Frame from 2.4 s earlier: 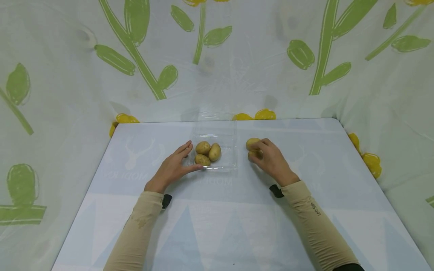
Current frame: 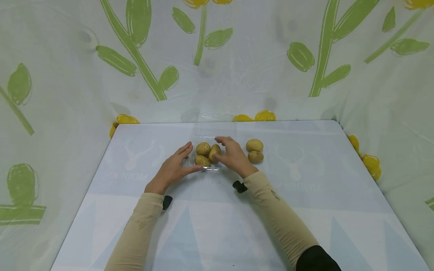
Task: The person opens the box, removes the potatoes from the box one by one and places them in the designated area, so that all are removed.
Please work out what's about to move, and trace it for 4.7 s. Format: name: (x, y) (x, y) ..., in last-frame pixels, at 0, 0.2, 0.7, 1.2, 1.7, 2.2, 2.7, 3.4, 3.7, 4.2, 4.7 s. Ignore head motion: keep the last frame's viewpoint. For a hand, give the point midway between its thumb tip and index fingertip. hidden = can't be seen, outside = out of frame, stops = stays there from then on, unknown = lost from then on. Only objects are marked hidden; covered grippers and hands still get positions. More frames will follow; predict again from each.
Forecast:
elongated yellow potato: (215, 154) (215, 154) (215, 154) (214, 154) (215, 154) (216, 154) (218, 154) (222, 149) (230, 144) (248, 142) (271, 141)
right hand: (212, 148) (211, 150) (210, 154) (209, 153) (209, 154) (211, 154) (212, 155) (216, 150) (224, 145) (244, 143) (267, 142)

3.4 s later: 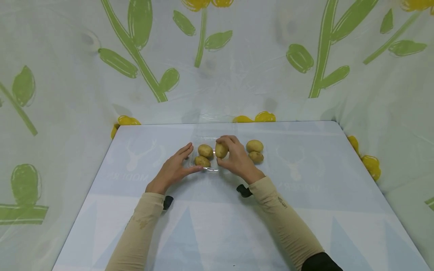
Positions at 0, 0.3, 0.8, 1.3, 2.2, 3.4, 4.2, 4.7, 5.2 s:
elongated yellow potato: (222, 149) (230, 145) (248, 142) (271, 141) (270, 151) stops
right hand: (216, 151) (224, 146) (244, 144) (267, 142) (267, 151) (264, 150) (243, 136) (220, 143) (207, 147)

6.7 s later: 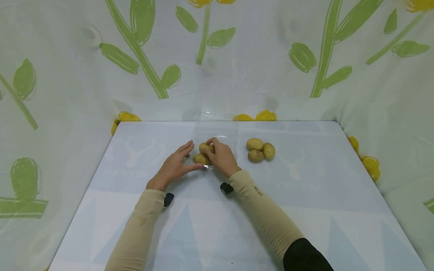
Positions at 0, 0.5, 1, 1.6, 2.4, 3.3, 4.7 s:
plump yellow potato: (207, 149) (208, 149) (210, 148) (210, 146) (215, 137) (265, 133) (282, 151)
right hand: (202, 147) (206, 146) (206, 146) (205, 144) (212, 134) (265, 130) (282, 147)

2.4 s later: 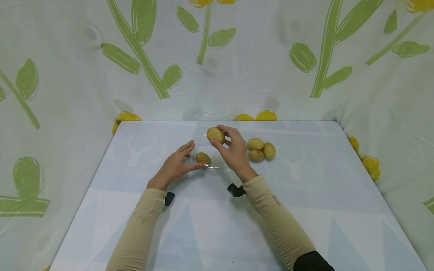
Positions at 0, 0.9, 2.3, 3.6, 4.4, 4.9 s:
plump yellow potato: (216, 136) (265, 132) (282, 151) stops
right hand: (212, 134) (265, 130) (282, 147) (282, 148) (287, 146) (285, 135)

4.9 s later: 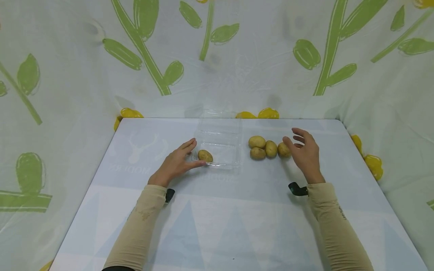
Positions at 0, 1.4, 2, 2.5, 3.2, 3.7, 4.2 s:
right hand: (288, 134) (227, 136) (211, 146) (203, 150) (199, 153) stops

